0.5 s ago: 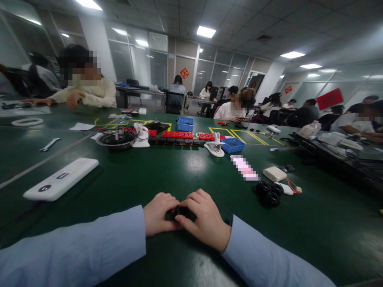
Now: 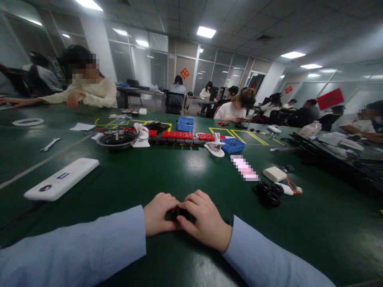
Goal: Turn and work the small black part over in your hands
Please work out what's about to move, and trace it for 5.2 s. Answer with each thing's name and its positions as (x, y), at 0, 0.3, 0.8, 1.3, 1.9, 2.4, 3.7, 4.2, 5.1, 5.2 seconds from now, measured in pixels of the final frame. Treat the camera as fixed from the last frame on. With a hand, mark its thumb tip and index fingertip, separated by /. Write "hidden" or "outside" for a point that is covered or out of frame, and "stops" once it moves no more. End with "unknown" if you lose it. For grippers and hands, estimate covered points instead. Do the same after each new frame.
right hand: (180, 217)/(179, 211) (183, 219)/(174, 212) (188, 222)/(172, 219) (184, 219)/(175, 229) (189, 227)/(173, 219) (179, 216)/(183, 204) (181, 219)/(175, 211) (185, 221)/(173, 217) (185, 226)/(180, 235) (185, 225)/(179, 235)

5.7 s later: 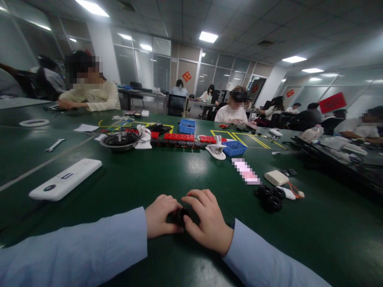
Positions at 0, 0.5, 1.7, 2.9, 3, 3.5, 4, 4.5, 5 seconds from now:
right hand: (188, 217)/(182, 202) (178, 222)/(182, 213) (187, 227)/(171, 217) (187, 220)/(172, 220) (187, 219)/(172, 219) (190, 219)/(171, 210) (179, 217)/(181, 205) (179, 224)/(180, 213) (183, 224)/(176, 217)

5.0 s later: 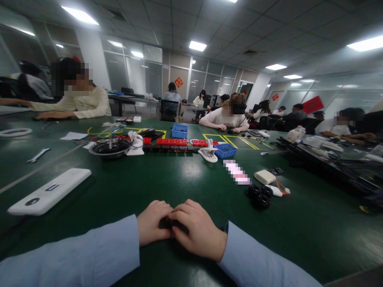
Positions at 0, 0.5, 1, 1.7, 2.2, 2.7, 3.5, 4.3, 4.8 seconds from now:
right hand: (176, 228)/(169, 221) (181, 231)/(169, 229) (179, 230)/(173, 243) (183, 232)/(174, 231) (172, 225)/(179, 205) (172, 226)/(178, 220) (177, 227)/(170, 220) (178, 224)/(168, 231) (178, 225)/(168, 232)

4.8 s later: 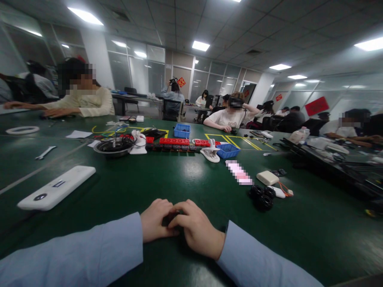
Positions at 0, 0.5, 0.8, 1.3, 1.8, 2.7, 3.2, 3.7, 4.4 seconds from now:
small black part: (169, 219) (171, 220) (173, 222) (177, 218) (174, 219) (173, 222) (171, 222) (172, 221) (177, 219)
right hand: (180, 223)/(170, 230) (185, 226)/(171, 227) (188, 225)/(170, 221) (173, 223)/(180, 209) (175, 226)/(174, 217) (186, 228)/(167, 225) (186, 224)/(169, 229) (183, 229)/(174, 240) (176, 222)/(182, 210)

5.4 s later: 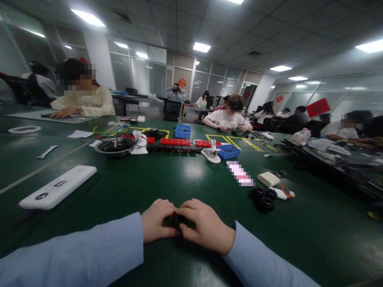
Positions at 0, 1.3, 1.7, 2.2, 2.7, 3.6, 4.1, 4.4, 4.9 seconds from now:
right hand: (182, 227)/(174, 216) (188, 219)/(177, 211) (178, 221)/(182, 215) (179, 220)/(178, 215) (183, 223)/(171, 214) (183, 229)/(170, 236) (186, 228)/(167, 214) (183, 214)/(180, 201) (178, 225)/(183, 214)

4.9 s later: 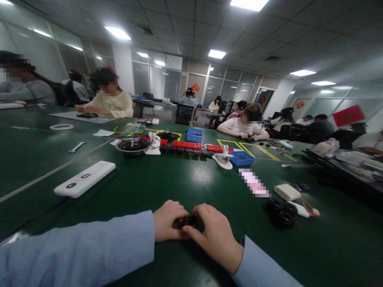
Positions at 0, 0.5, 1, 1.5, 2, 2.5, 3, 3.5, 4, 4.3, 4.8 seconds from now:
small black part: (186, 222) (184, 224) (184, 227) (180, 226) (179, 225) (184, 224) (187, 222) (186, 223) (184, 225) (182, 226) (179, 225)
right hand: (188, 229)/(193, 218) (189, 229)/(188, 220) (195, 234)/(180, 225) (195, 229)/(184, 237) (191, 226)/(185, 242) (197, 224)/(184, 215) (187, 225)/(190, 210) (187, 228)/(189, 221) (192, 231)/(183, 223) (196, 234)/(182, 226) (196, 229)/(185, 241)

